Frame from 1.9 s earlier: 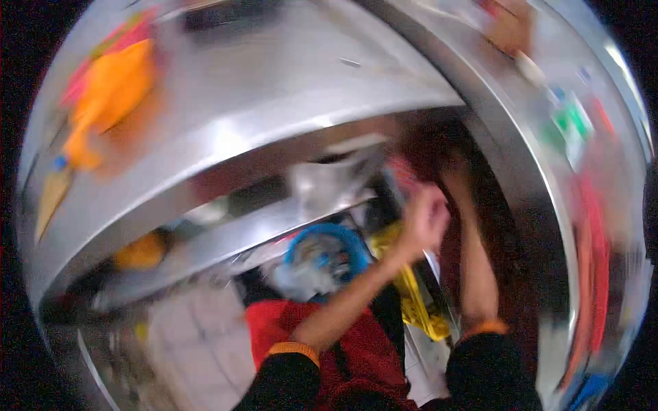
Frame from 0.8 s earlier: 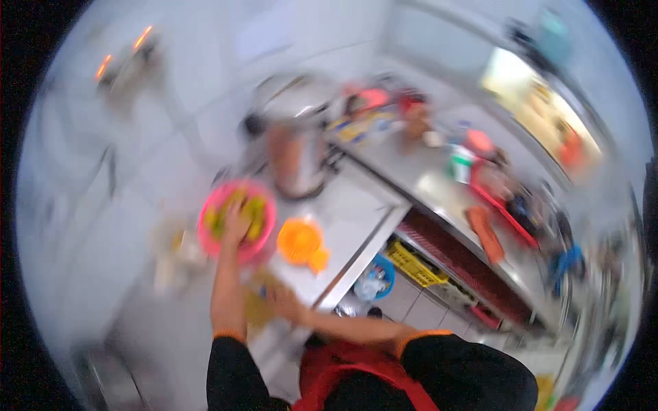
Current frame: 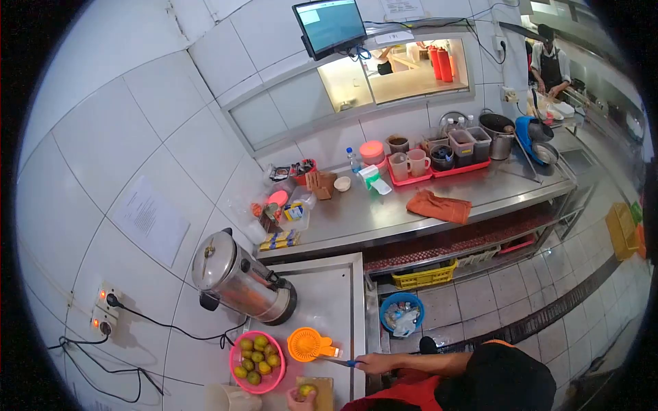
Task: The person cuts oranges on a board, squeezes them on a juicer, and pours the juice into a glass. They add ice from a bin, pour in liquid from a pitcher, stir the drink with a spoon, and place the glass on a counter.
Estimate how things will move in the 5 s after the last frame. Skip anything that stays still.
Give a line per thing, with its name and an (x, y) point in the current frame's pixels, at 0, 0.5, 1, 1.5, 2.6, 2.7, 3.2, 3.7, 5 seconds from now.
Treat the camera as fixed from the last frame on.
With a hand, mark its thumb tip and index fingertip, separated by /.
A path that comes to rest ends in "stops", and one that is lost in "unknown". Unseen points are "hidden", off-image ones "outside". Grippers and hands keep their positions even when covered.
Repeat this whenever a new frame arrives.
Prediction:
knife with blue handle: (343, 363) (322, 382) (311, 385) (303, 387) (316, 386) (305, 385) (313, 388) (358, 395) (306, 395)
whole green-yellow orange: (264, 368) (264, 368) (264, 368) (264, 368) (264, 368) (264, 368) (264, 368) (264, 368) (303, 402)
left hand: (313, 388)/(295, 383) (315, 394)/(308, 392) (310, 391)/(305, 389) (310, 391)/(304, 390) (311, 392)/(306, 391) (310, 391)/(306, 390) (310, 393)/(306, 392) (292, 404)/(284, 402) (306, 405)/(298, 403)
right hand: (354, 364)/(355, 364) (330, 386)/(331, 381) (320, 389)/(326, 383) (314, 391)/(321, 386) (326, 390)/(331, 383) (316, 388)/(321, 382) (321, 391)/(328, 385) (368, 400)/(375, 393) (313, 399)/(320, 394)

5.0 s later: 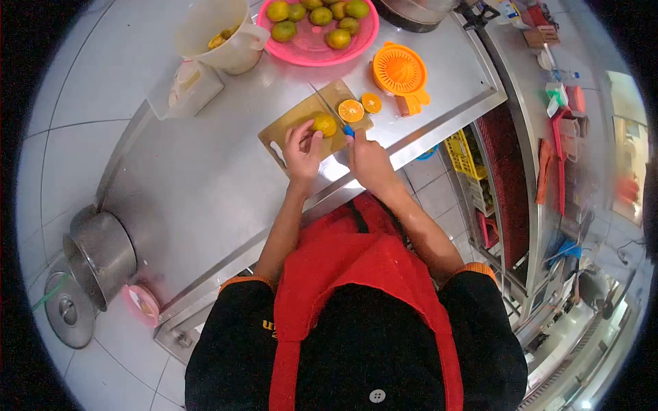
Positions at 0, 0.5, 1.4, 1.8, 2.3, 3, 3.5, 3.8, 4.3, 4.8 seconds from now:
knife with blue handle: (342, 123) (325, 115) (338, 135) (361, 172) (351, 189) (336, 152) (330, 135) (329, 127) (319, 137) (318, 136)
whole green-yellow orange: (278, 11) (278, 11) (278, 11) (278, 11) (278, 11) (315, 28) (315, 137) (312, 142) stops
orange half: hidden hidden hidden (313, 127) (339, 123) stops
left hand: (321, 132)/(312, 119) (325, 130)/(317, 120) (326, 129)/(319, 124) (307, 127)/(301, 122) (312, 61)/(311, 49) (321, 34)/(317, 13) (319, 145)/(303, 133) (313, 149)/(301, 135) (311, 143)/(303, 133) (309, 143)/(305, 137)
right hand: (348, 140)/(357, 140) (331, 128)/(343, 128) (346, 149)/(356, 149) (370, 188)/(379, 186) (361, 202)/(369, 196) (345, 167)/(354, 169) (335, 149)/(343, 151) (331, 143)/(339, 144) (325, 151)/(336, 151) (321, 151)/(334, 150)

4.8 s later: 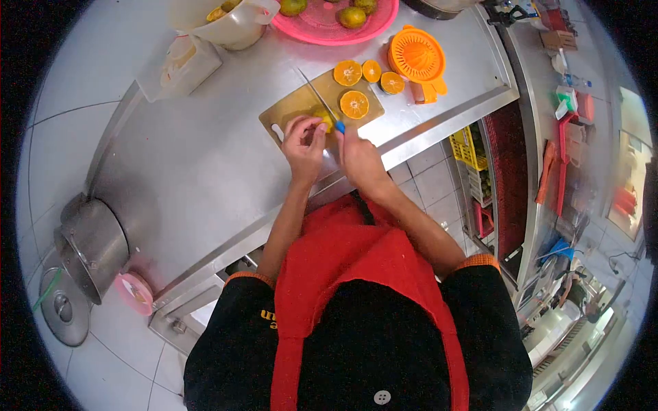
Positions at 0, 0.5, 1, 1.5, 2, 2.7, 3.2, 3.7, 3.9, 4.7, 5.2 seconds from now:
knife with blue handle: (332, 117) (337, 130) (360, 169) (354, 27) (343, 15) stops
orange plastic juicer: (417, 54) (417, 54) (417, 54) (417, 54) (417, 54) (404, 48) (404, 59) (401, 60) (394, 60) (403, 60) (409, 57)
orange half: hidden hidden (309, 119) (302, 122) (386, 87) (402, 47) (403, 65) (397, 60) (384, 62) (393, 59) (406, 55)
left hand: (323, 124)/(318, 117) (322, 124)/(318, 120) (305, 121)/(300, 114) (309, 136)/(309, 111) (407, 102)/(403, 64) (437, 69)/(438, 71) (413, 91)/(416, 94) (416, 94)/(418, 95) (422, 102)/(425, 99) (412, 98)/(412, 90) (428, 90)/(420, 85)
right hand: (336, 134)/(348, 134) (341, 143)/(351, 144) (364, 182)/(375, 180) (365, 50)/(375, 43) (394, 84)/(388, 85) (403, 35)/(426, 38) (401, 57)/(422, 52) (404, 42)/(411, 47) (398, 52)/(400, 56) (414, 50)/(416, 57) (400, 45)/(409, 43)

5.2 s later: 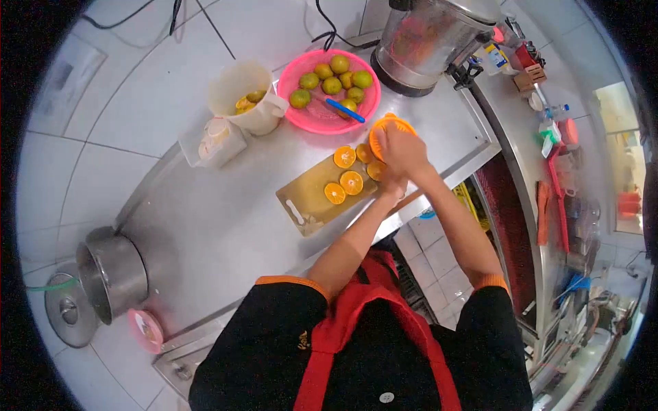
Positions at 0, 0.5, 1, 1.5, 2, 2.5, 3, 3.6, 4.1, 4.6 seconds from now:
orange half: (344, 157) (349, 156) (404, 135) (395, 136) (393, 138) (393, 141) (346, 102) (245, 101) stops
orange half: (334, 193) (334, 193) (334, 193) (334, 193) (334, 193) (334, 193) (359, 178) (388, 160) (396, 139) (397, 144)
orange half: (394, 136) (245, 99) (245, 99) (245, 99) (245, 99) (245, 99) (245, 99) hidden hidden hidden
left hand: (412, 163)/(406, 160) (356, 162)/(348, 139) (408, 150)/(397, 122) (372, 138)/(371, 135) (374, 130)/(373, 124) (374, 135)/(373, 129) (361, 179)/(350, 156) (397, 172)/(390, 141) (375, 134)/(373, 124) (374, 131)/(371, 127)
right hand: (379, 130)/(388, 126) (362, 142)/(363, 136) (397, 123)/(400, 130) (389, 128)/(398, 130) (388, 134)/(393, 133) (389, 131)/(395, 131) (357, 93)/(356, 72) (399, 136)/(384, 152) (386, 132)/(402, 130) (387, 137)/(395, 135)

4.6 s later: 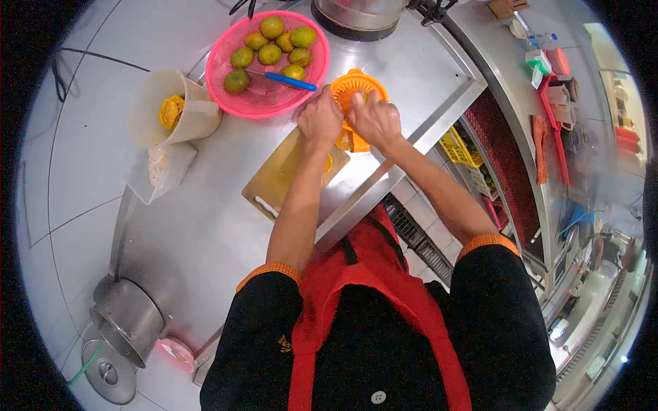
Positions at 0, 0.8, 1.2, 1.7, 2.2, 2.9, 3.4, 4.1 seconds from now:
orange half: (327, 163) (327, 163) (328, 160) (330, 157) (361, 97) (363, 96) (362, 93) (363, 104)
orange half: (365, 99) (361, 93) (364, 95) (163, 108) stops
left hand: (331, 94)/(327, 90) (330, 98)/(328, 93) (332, 127)/(309, 111) (350, 160)/(328, 139) (335, 105)/(323, 86) (335, 101)/(327, 86) stops
right hand: (349, 98)/(358, 93) (353, 92)/(363, 88) (358, 91)/(367, 89) (336, 94)/(342, 110) (338, 98)/(370, 86) (354, 96)/(369, 93) (352, 84)/(362, 86) (360, 106)/(369, 106)

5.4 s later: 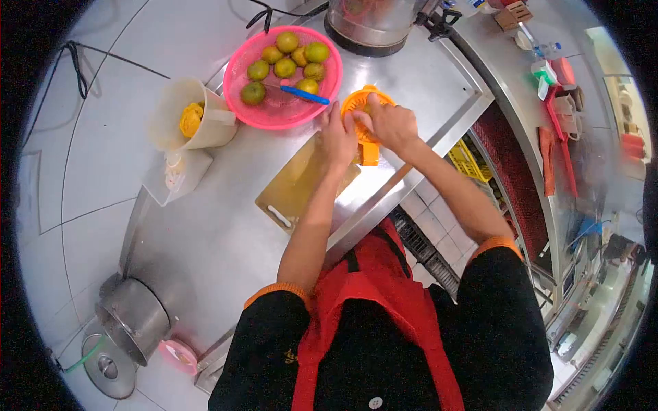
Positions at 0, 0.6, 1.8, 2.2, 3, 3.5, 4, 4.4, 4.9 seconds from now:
orange plastic juicer: (367, 113) (370, 112) (372, 115) (372, 118) (372, 118) (379, 113) (373, 106) (376, 107) (379, 107)
orange half: (371, 108) (372, 107) (376, 108) (394, 123) (190, 119) stops
orange half: (357, 155) (357, 155) (357, 155) (357, 155) (362, 163) (391, 107) (378, 104) stops
left hand: (352, 116)/(338, 98) (351, 104)/(351, 90) (349, 105)/(349, 93) (341, 113)/(335, 96) (374, 166)/(353, 128) (391, 127)/(364, 88) (354, 110)/(351, 97) stops
right hand: (358, 113)/(379, 106) (368, 103)/(377, 99) (366, 103)/(375, 103) (385, 119)/(395, 121) (400, 77)/(377, 85) (372, 104)/(394, 98) (362, 111)/(383, 99) (369, 97)/(379, 96) (368, 100)/(378, 93)

